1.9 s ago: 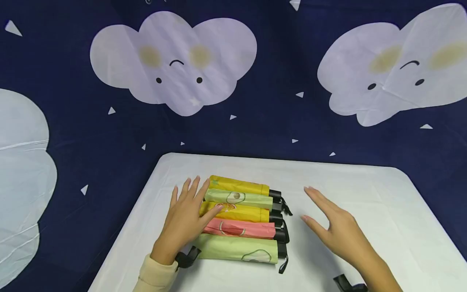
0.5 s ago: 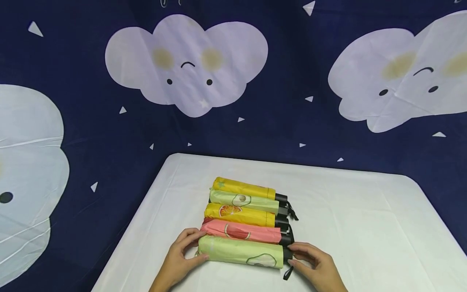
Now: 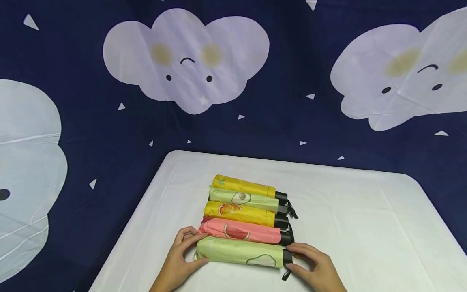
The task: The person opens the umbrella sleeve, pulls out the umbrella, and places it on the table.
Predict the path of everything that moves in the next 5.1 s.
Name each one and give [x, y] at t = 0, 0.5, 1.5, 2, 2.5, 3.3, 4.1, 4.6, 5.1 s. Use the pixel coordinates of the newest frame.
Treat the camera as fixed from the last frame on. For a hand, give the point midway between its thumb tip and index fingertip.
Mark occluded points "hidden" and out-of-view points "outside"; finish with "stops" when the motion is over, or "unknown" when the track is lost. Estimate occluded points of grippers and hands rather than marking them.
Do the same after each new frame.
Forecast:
green avocado umbrella sleeve: [240, 252] [240, 251] [255, 255] [259, 260] [254, 261] [228, 258] [201, 254] [200, 265] [207, 277]
black folded umbrella with yellow tip: [287, 258] [287, 258] [317, 260] [321, 269] [320, 269] [311, 271] [322, 278] [330, 289] outside
left hand: [208, 248] [208, 248] [213, 249] [222, 253] [217, 255] [190, 251] [166, 251] [167, 260] [175, 268]
right hand: [287, 258] [286, 260] [317, 259] [311, 265] [312, 266] [350, 276] [379, 288] outside outside

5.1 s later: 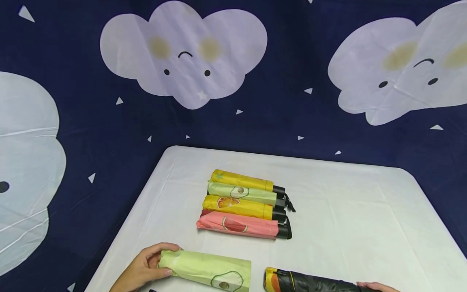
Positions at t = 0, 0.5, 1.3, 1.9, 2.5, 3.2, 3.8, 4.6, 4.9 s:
pink watermelon umbrella sleeve: [238, 225] [238, 225] [238, 225] [238, 225] [239, 225] [237, 234] stops
black folded umbrella with pink tip: [284, 231] [284, 231] [284, 231] [284, 231] [285, 232] [284, 241] [283, 241] [284, 241] [289, 241]
left hand: [174, 260] [177, 255] [188, 225] [218, 220] [217, 222] [211, 230] stops

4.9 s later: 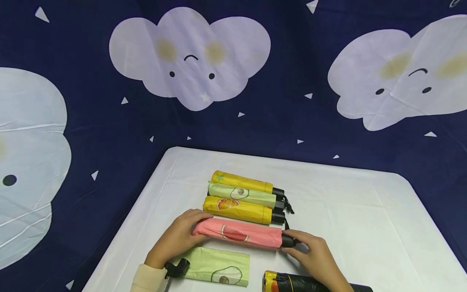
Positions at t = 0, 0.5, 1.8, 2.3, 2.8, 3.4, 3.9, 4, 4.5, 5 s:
pink watermelon umbrella sleeve: [238, 233] [244, 232] [247, 241] [241, 241] [238, 240] [227, 238] [226, 239] [225, 239] [219, 238] [215, 237]
black folded umbrella with pink tip: [288, 241] [305, 244] [309, 248] [306, 248] [308, 249] [302, 250] [303, 251] [303, 251] [303, 251] [312, 256]
left hand: [213, 228] [214, 227] [220, 237] [215, 237] [212, 234] [200, 231] [196, 233] [195, 233] [189, 232] [186, 231]
right hand: [283, 242] [301, 243] [301, 247] [306, 247] [313, 247] [321, 251] [326, 252] [327, 252] [337, 255] [355, 262]

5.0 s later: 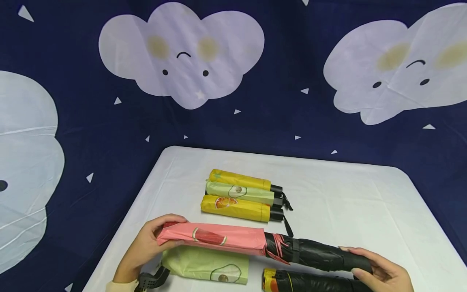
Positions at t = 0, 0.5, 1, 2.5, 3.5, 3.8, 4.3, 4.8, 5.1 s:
black folded umbrella with pink tip: [310, 253] [323, 256] [320, 258] [311, 259] stops
left hand: [184, 231] [180, 230] [182, 231] [186, 218] [224, 202] [222, 203] [217, 208] stops
right hand: [354, 258] [371, 262] [362, 263] [373, 249] [279, 206] [278, 210] [277, 216] [277, 217] [280, 214]

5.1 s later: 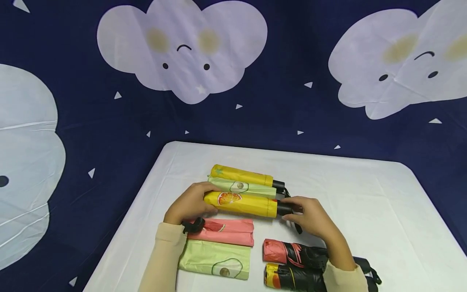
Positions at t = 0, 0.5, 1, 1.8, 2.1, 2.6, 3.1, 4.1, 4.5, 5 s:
yellow orange-print umbrella sleeve: [241, 204] [249, 191] [255, 195] [254, 195] [252, 196] [249, 194] [249, 194] [239, 192] [236, 193] [231, 192]
black folded umbrella with pink tip: [285, 209] [303, 196] [311, 199] [312, 201] [310, 201] [312, 200] [313, 201] [309, 199] stops
left hand: [221, 202] [222, 186] [231, 190] [229, 191] [226, 190] [224, 190] [223, 190] [214, 187] [210, 187] [206, 187]
right hand: [283, 211] [300, 198] [302, 199] [303, 200] [304, 201] [309, 200] [311, 200] [322, 200] [329, 201] [332, 202]

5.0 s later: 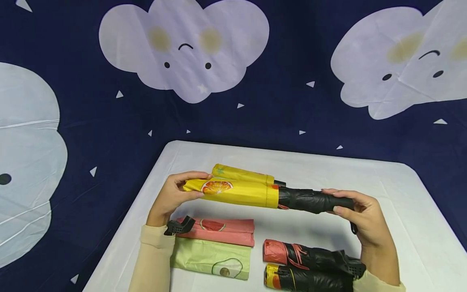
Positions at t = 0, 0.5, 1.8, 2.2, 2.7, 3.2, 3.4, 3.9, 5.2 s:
yellow orange-print umbrella sleeve: [231, 192] [226, 192] [217, 194] [219, 202] [217, 208] [215, 209] [213, 209] [217, 211] [217, 211]
black folded umbrella with pink tip: [309, 200] [310, 202] [323, 210] [317, 218] [313, 224] [314, 237] [311, 236] [306, 236] [306, 236]
left hand: [206, 187] [200, 187] [197, 186] [201, 193] [200, 206] [195, 209] [194, 209] [204, 187] [222, 192]
right hand: [334, 203] [342, 205] [364, 213] [352, 217] [348, 223] [347, 241] [343, 242] [338, 218] [281, 200]

